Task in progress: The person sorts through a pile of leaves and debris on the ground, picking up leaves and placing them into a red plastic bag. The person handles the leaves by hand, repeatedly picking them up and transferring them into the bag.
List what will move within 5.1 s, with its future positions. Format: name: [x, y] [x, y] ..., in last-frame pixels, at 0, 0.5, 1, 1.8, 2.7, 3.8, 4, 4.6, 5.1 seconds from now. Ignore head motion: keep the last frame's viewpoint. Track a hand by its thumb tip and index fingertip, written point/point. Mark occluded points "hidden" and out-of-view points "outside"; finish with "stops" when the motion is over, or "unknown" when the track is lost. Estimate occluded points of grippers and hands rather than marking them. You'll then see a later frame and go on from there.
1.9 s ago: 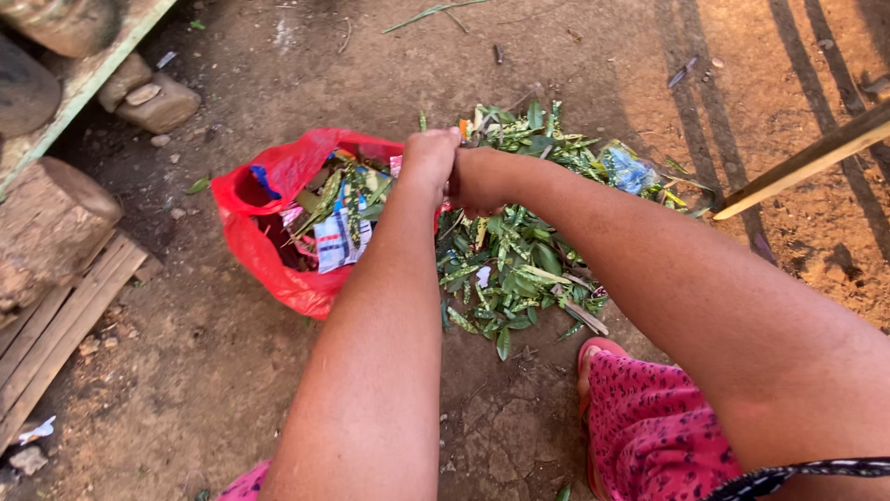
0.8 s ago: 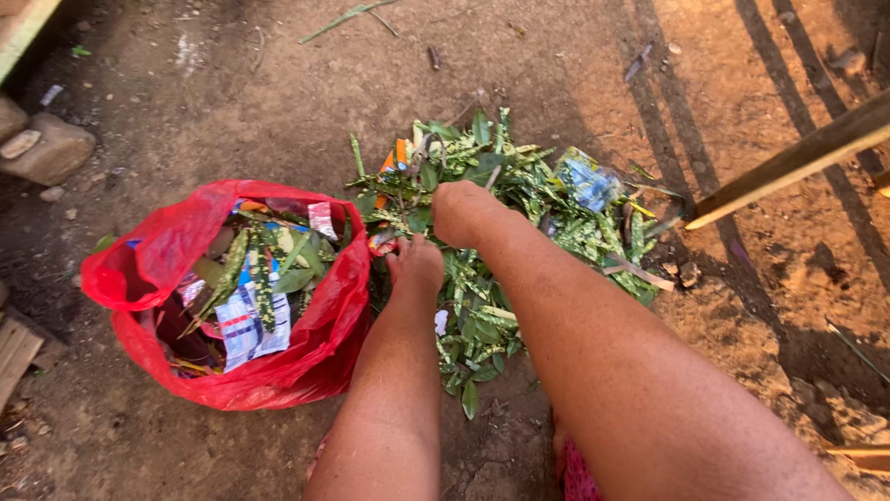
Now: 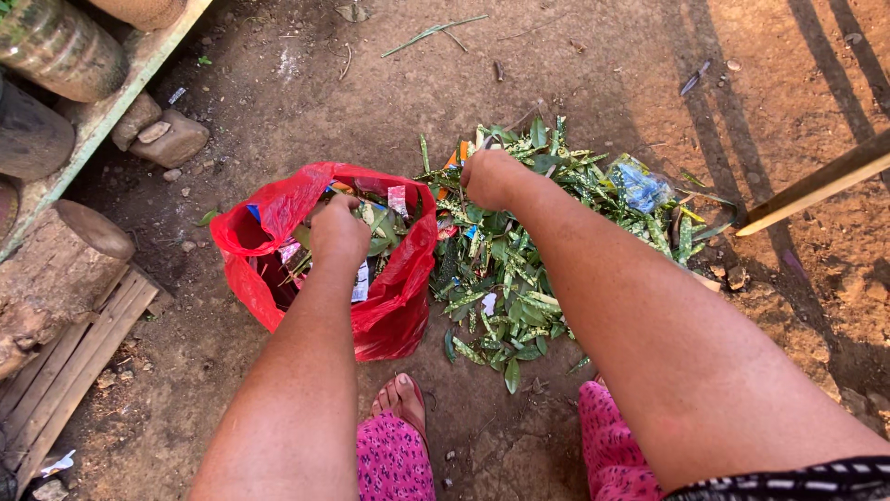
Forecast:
left hand: [355, 222]/[356, 200] [412, 271]/[407, 232] [376, 293]/[372, 272] [410, 212]/[403, 201] [350, 196]/[352, 177] [379, 201]/[371, 195] [399, 188]/[396, 183] [370, 185]/[369, 182] [306, 181]/[296, 175]
right hand: [476, 186]/[461, 188] [423, 235]/[412, 225] [396, 220]/[378, 215] [486, 214]/[475, 205] [500, 235]/[497, 231] [478, 224]/[464, 219] [498, 247]/[474, 233] [476, 239]/[468, 232] [398, 161]/[389, 152]

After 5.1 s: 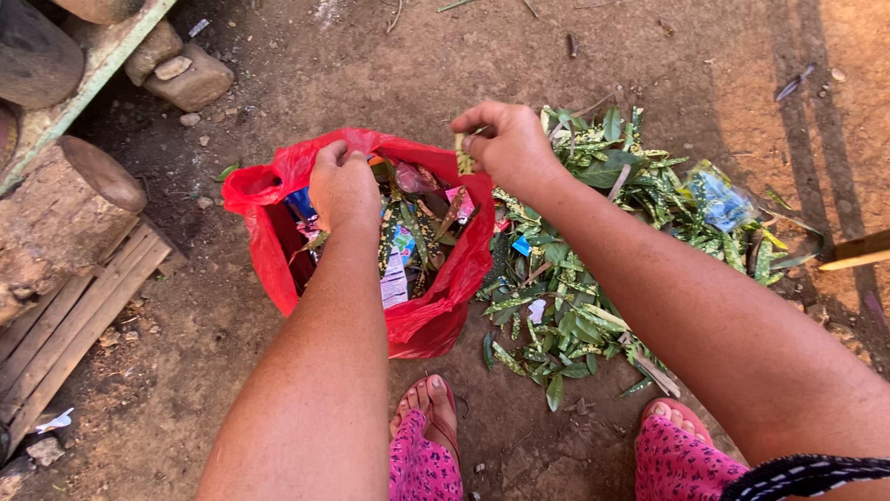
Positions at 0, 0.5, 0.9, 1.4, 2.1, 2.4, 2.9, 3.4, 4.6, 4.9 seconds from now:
small blue wrapper scrap: [521, 246] [521, 246] [521, 246] [518, 243] [506, 160] [423, 177] [409, 201] hidden hidden hidden
long curved dry leaf strip: [549, 138] [549, 138] [549, 138] [549, 138] [549, 138] [549, 138] [549, 138] [549, 138] [544, 151] [494, 127]
left hand: [356, 156]/[343, 145] [337, 105]/[300, 76] [375, 143]/[364, 111] [399, 123]/[391, 112] [384, 125]/[386, 115] [412, 157]/[414, 152] [404, 189]/[409, 177] [504, 150]/[505, 142] [525, 179]/[549, 145] [492, 143]/[502, 146]
right hand: [467, 145]/[457, 132] [446, 165]/[427, 157] [542, 216]/[524, 212] [542, 273]/[512, 255] [516, 175]/[509, 163] [446, 182]/[436, 170] [440, 192]/[425, 182] [560, 196]/[547, 191] [562, 125]/[553, 138] [556, 89]/[544, 105]

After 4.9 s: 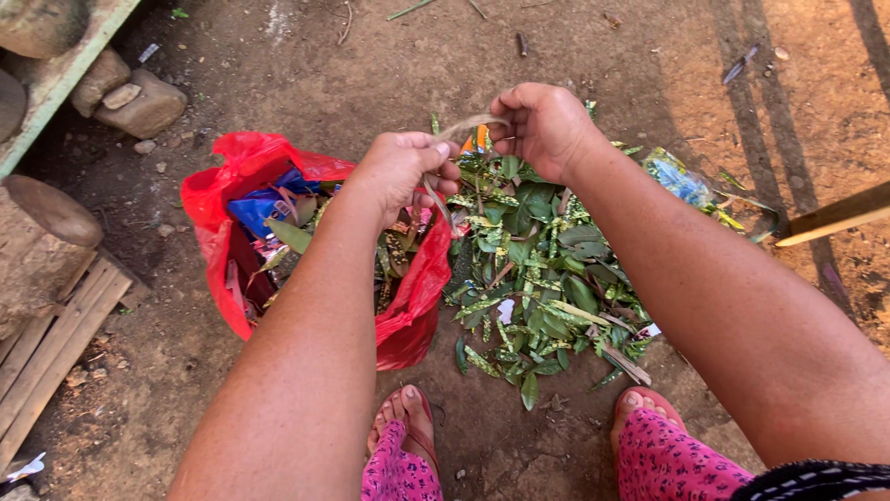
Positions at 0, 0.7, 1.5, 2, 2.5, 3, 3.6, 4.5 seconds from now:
long curved dry leaf strip: [448, 134] [359, 142] [338, 178] hidden hidden hidden hidden hidden
thin pale dry leaf strip: hidden hidden hidden hidden hidden [487, 120] [357, 154] [342, 166]
left hand: [446, 150]/[457, 152] [359, 141]/[378, 137] [342, 177]/[334, 191] [367, 163]/[363, 183] [392, 158]/[395, 153] [390, 150]/[395, 148] [333, 114]/[348, 114] [335, 184]/[336, 190]
right hand: [505, 92]/[495, 109] [379, 171]/[374, 176] [378, 239]/[363, 231] [502, 144]/[496, 134] [501, 163]/[497, 136] [492, 118]/[491, 109] [389, 198]/[378, 187] [360, 233]/[363, 236]

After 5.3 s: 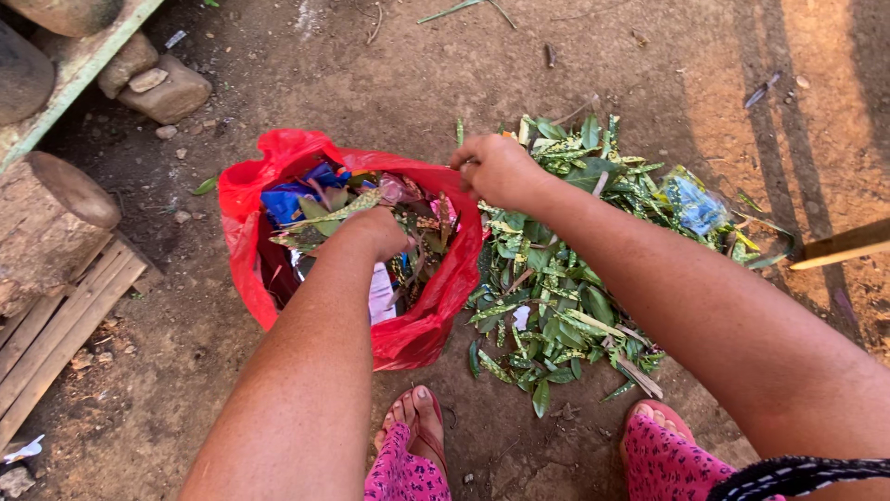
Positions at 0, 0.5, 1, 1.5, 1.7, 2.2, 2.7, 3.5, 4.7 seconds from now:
slender green speckled leaf: hidden hidden hidden [488, 122] [434, 170] [378, 185] hidden hidden hidden
broad yellow-speckled leaf: hidden hidden hidden hidden hidden hidden hidden [514, 144] [369, 216]
left hand: [412, 246]/[398, 226] [458, 154]/[458, 159] [467, 152]/[469, 155] [495, 142]/[502, 105] [464, 125]/[474, 104] [386, 195]/[379, 175] [424, 155]/[419, 142] [496, 153]/[503, 133] [335, 165]/[335, 155]
right hand: [465, 175]/[454, 168] [556, 235]/[531, 222] [533, 221]/[527, 211] [495, 98]/[504, 122] [473, 74]/[473, 103] [517, 183]/[516, 181] [539, 210]/[526, 199] [506, 107]/[519, 126] [505, 301]/[485, 298]

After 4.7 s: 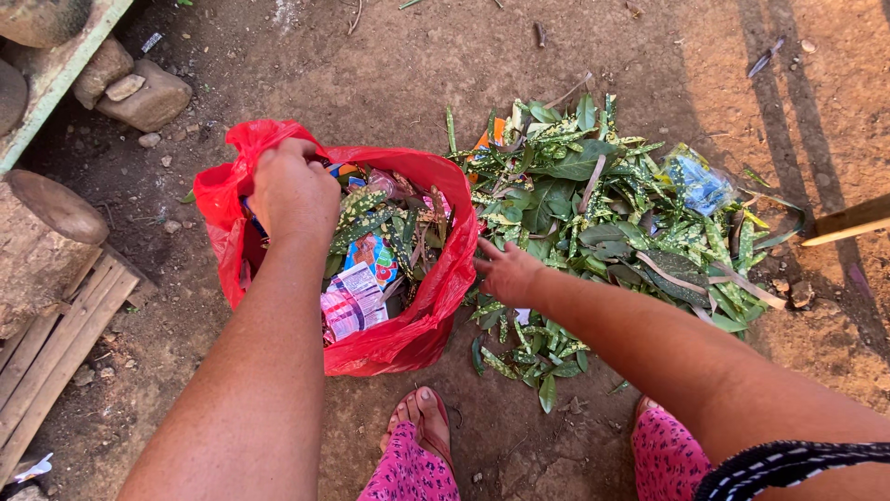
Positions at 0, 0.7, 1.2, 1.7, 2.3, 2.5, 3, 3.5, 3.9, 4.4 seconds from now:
narrow dark green leaf: hidden [443, 126] [412, 234] stops
narrow yellow-speckled leaf: hidden hidden hidden hidden [514, 151] [437, 152] hidden hidden hidden hidden
left hand: [314, 166]/[313, 155] [265, 175]/[230, 111] [365, 135]/[350, 102] [515, 176]/[509, 155] [528, 288]/[532, 269] [520, 288]/[521, 271] [548, 264]/[557, 255] [552, 275]/[556, 259] [514, 246]/[505, 217] [413, 257]/[391, 228]
right hand: [501, 297]/[481, 293] [453, 129]/[436, 114] [496, 176]/[484, 170] [590, 255]/[598, 258] [537, 141]/[516, 130] [465, 131]/[439, 120] [484, 123]/[468, 106] [569, 180]/[551, 182] [593, 232]/[574, 229] [578, 232]/[570, 223]

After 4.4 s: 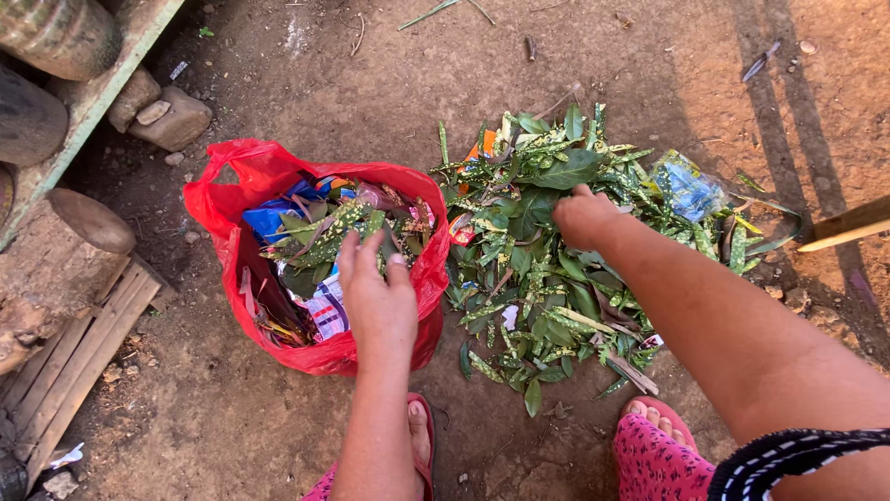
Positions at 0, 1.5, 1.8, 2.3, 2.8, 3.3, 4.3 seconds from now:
small green leaf: hidden hidden [477, 239] [401, 176] hidden hidden hidden
large broad green leaf: [531, 213] [531, 213] [531, 213] [531, 213] [526, 216] [467, 150] [378, 231]
left hand: [396, 259]/[376, 233] [484, 289]/[460, 266] [510, 264]/[499, 249] [397, 188]/[399, 191] [374, 216]/[368, 209] [455, 156]/[439, 128] [357, 222]/[337, 198]
right hand: [575, 236]/[568, 227] [532, 210]/[509, 206] [555, 247]/[547, 244] [553, 248]/[542, 246] [543, 213]/[518, 205] [484, 114]/[471, 112] [520, 210]/[506, 203]

